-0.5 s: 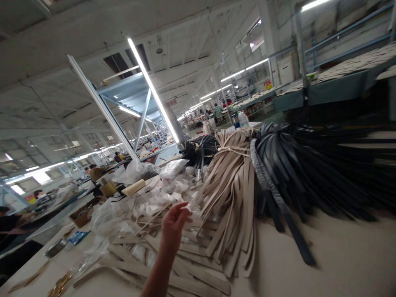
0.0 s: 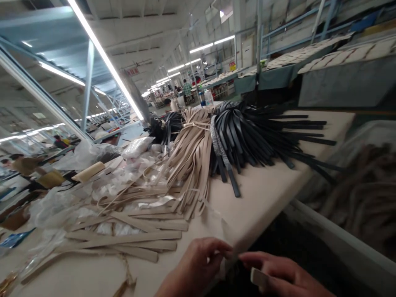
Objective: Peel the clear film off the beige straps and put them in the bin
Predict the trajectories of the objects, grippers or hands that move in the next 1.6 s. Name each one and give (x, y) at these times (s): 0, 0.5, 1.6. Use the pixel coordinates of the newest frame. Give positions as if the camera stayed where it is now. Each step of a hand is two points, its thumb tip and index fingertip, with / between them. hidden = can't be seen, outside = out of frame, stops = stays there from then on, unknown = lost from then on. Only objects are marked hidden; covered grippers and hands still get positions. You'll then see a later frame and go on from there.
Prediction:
beige strap: (258, 278) (236, 225) (242, 219)
clear film strip: (222, 224) (218, 217) (212, 211)
left hand: (219, 259)/(232, 260) (240, 271)/(232, 250) (228, 237)/(228, 242)
right hand: (261, 282)/(261, 295) (240, 230)/(234, 239) (245, 226)/(245, 236)

